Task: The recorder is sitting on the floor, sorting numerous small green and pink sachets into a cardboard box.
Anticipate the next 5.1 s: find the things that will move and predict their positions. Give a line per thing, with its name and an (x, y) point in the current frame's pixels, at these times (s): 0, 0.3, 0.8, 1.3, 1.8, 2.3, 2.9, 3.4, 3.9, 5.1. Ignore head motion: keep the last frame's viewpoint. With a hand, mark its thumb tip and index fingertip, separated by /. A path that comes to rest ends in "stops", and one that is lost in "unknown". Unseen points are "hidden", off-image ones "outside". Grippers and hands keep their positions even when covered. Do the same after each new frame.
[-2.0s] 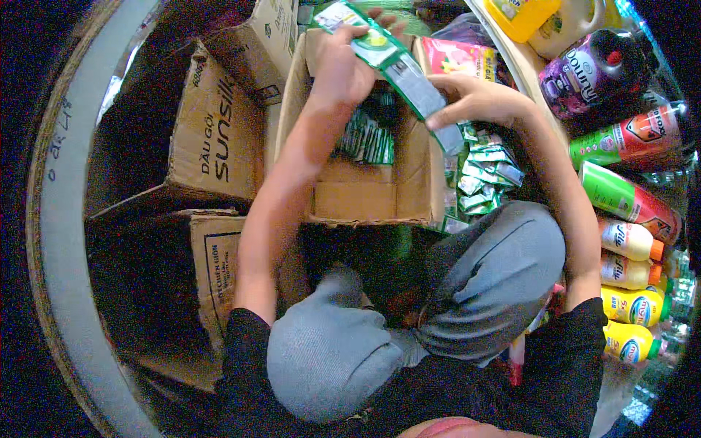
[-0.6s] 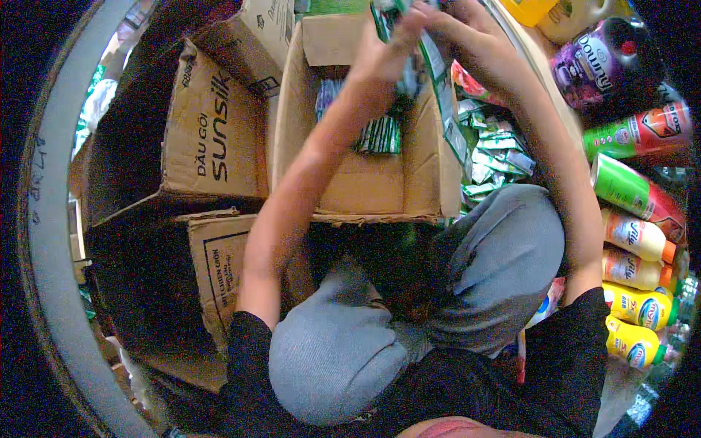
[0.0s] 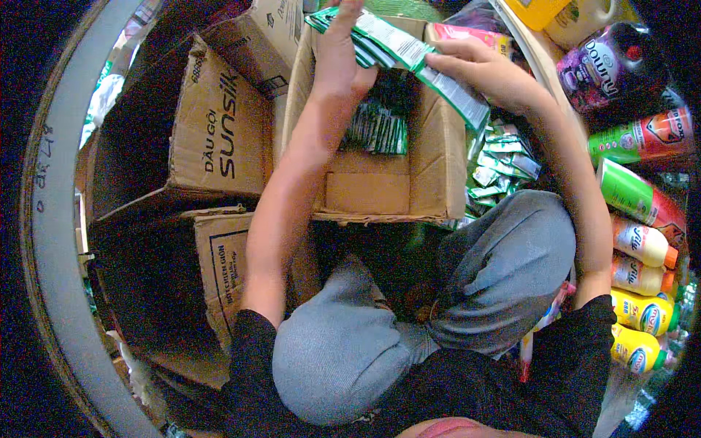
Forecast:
green sachet strip bundle: (383, 46) (378, 36) (416, 52) (343, 37) (396, 49) (418, 73) (397, 50) (435, 66) (434, 68) (398, 113)
left hand: outside/(375, 4) (322, 1)/outside (395, 1)/(432, 7) (282, 8)/(300, 4) (393, 4)/(420, 10) (447, 62)/(449, 57) (404, 9)/(423, 19) (416, 32)/(418, 18) (385, 160)/(405, 151) (403, 139)/(408, 127)
right hand: (433, 58)/(429, 57) (442, 103)/(450, 105) (412, 8)/(429, 0) (466, 24)/(445, 31) (416, 39)/outside outside outside/(420, 14) (414, 44)/(424, 21) (425, 30)/(437, 15) (382, 121)/(392, 108)

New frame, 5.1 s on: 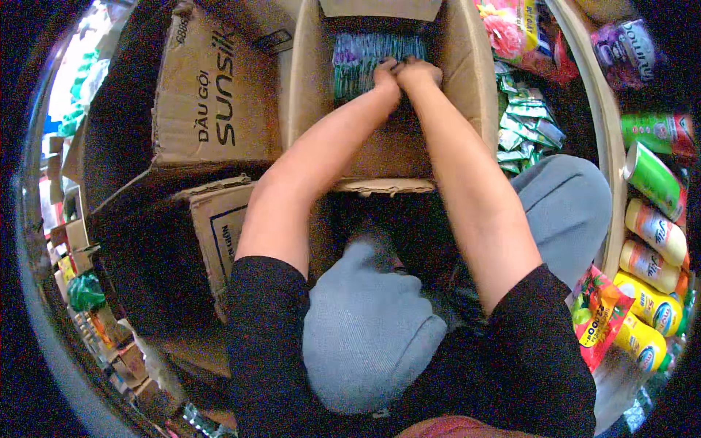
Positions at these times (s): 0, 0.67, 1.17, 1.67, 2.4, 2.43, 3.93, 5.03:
green sachet strip bundle: (412, 68) (409, 86) (388, 85) (411, 87) stops
green sachet stack: hidden hidden hidden hidden hidden hidden (441, 53) (385, 72)
left hand: (417, 96)/(422, 84) (412, 72)/(414, 71) (367, 61)/(369, 61) (409, 135)/(404, 145) (385, 133)/(378, 132) (388, 134)/(380, 133) unknown
right hand: (394, 77)/(404, 63) (406, 69)/(414, 54) (372, 26)/(371, 20) (416, 37)/(421, 32) (420, 21)/(422, 20) (423, 11)/(425, 10) outside (452, 126)/(445, 121)

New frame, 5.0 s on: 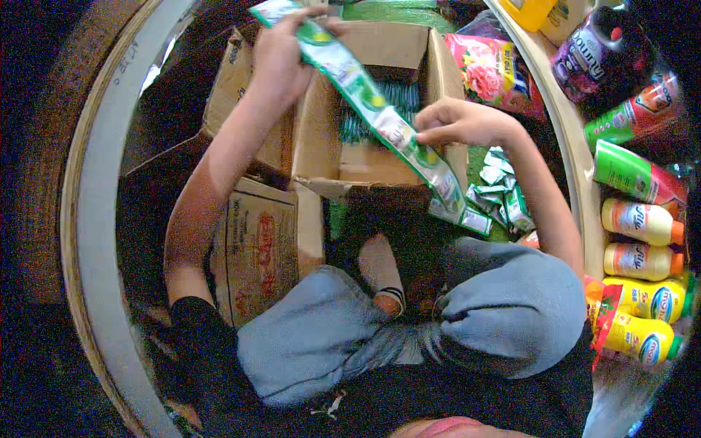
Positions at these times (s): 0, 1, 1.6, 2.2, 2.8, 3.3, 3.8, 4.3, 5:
green sachet stack: (367, 99) (368, 70) (343, 60) (346, 54) (345, 67) (348, 62) (372, 69) (403, 100) (356, 61)
short green sachet strip: hidden hidden (480, 132) (483, 38) (485, 118) (505, 72) (416, 57) (417, 100) hidden
left hand: (296, 13)/(308, 9) (372, 29)/(387, 36) (369, 42)/(369, 41) (377, 25)/(376, 22) (375, 49)/(368, 31) (383, 46)/(372, 28) (399, 56)/(401, 38) (428, 88)/(431, 81) (368, 19)/(376, 26)
right hand: (415, 137)/(414, 138) (446, 54)/(386, 70) (474, 133)/(476, 126) (471, 58)/(474, 49) (475, 126)/(477, 116) (500, 69)/(498, 61) (416, 86)/(431, 17) (433, 86)/(416, 54) (453, 136)/(457, 133)

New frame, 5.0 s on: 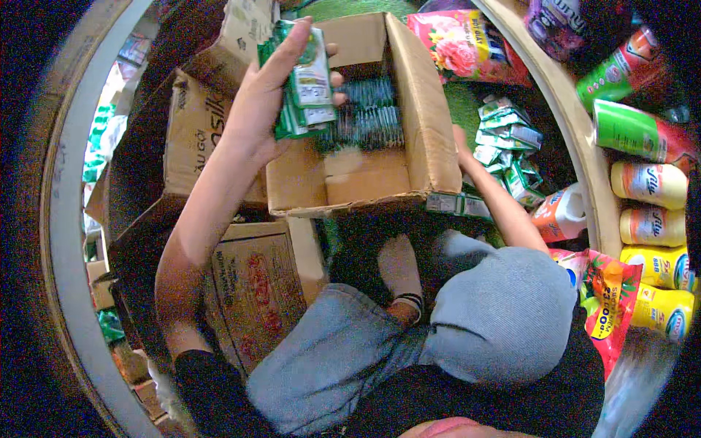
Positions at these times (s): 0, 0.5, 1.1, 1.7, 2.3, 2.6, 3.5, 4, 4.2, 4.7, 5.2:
green sachet stack: (301, 79) (328, 98) (344, 112) (312, 89) (324, 91) (321, 93) (329, 106) (326, 101) stops
long green sachet strip: (508, 148) (508, 148) (508, 148) (508, 148) (488, 118) (481, 127) (491, 147) (492, 153) (488, 151) (492, 156) (491, 159)
left hand: (298, 29)/(317, 32) (358, 51)/(357, 58) (363, 74)/(369, 76) (328, 47)/(332, 57) (350, 50)/(349, 57) (350, 51)/(349, 53) (357, 37)/(350, 46) (350, 50)/(355, 62) (348, 54)/(353, 64) (343, 55)/(346, 65) (348, 58)/(351, 67)
right hand: (439, 123)/(443, 119) (377, 68)/(373, 16) (346, 156)/(320, 54) (502, 114)/(500, 100) (466, 28)/(468, 14) (440, 45)/(447, 14) (485, 134)/(486, 119) (476, 152)/(478, 137) (504, 135)/(519, 125) (437, 167)/(440, 162) (515, 153)/(520, 151)

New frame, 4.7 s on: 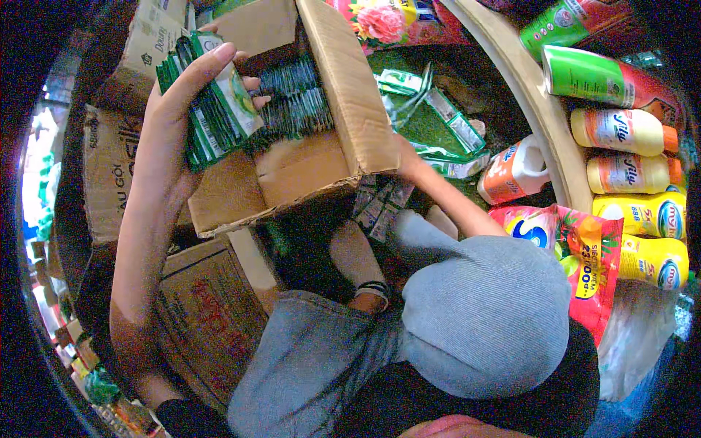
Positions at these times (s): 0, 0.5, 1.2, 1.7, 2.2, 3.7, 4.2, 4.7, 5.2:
green sachet stack: (210, 104) (214, 102) (232, 117) (218, 102) (220, 101) (199, 100) (131, 105) (168, 88) (163, 103)
long green sachet strip: (433, 120) (431, 123) (280, 107) (259, 113) (241, 146) (220, 201) (225, 165) (69, 295) (200, 215)
left hand: (224, 47)/(238, 57) (229, 48)/(243, 57) (254, 72)/(266, 64) (225, 50)/(242, 54) (176, 47)/(246, 24) (169, 27)/(205, 34) (77, 62)/(104, 36) (119, 47)/(170, 21) (152, 33)/(185, 21)
right hand: (374, 143)/(376, 137) (458, 114)/(463, 110) (354, 49)/outside (309, 155)/(281, 60) (335, 208)/(272, 61) (348, 194)/(305, 85) (423, 194)/(403, 176) outside (245, 117)/(233, 113)

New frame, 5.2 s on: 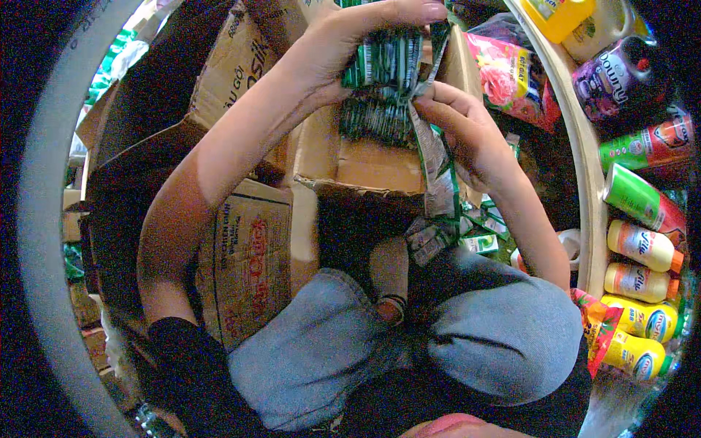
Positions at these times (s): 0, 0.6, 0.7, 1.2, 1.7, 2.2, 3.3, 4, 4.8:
green sachet stack: (386, 49) (350, 25) (334, 25) (418, 69) (361, 28) (432, 80) (446, 99) (403, 64) (432, 97)
long green sachet strip: (436, 153) (448, 142) (498, 105) (475, 148) (459, 133) (490, 138) (493, 138) (472, 125) hidden
left hand: (434, 1)/(438, 10) outside outside (432, 26)/(444, 38) outside (460, 55)/(467, 62) (473, 94)/(464, 58) outside/(425, 13) (460, 62)/(463, 74)
right hand: (419, 106)/(398, 95) (470, 191)/(449, 167) (523, 161)/(498, 141) (457, 38)/(458, 26) (473, 163)/(448, 146) (511, 77)/(475, 64) (511, 66)/(489, 59) (463, 154)/(489, 85) (413, 160)/(478, 61)

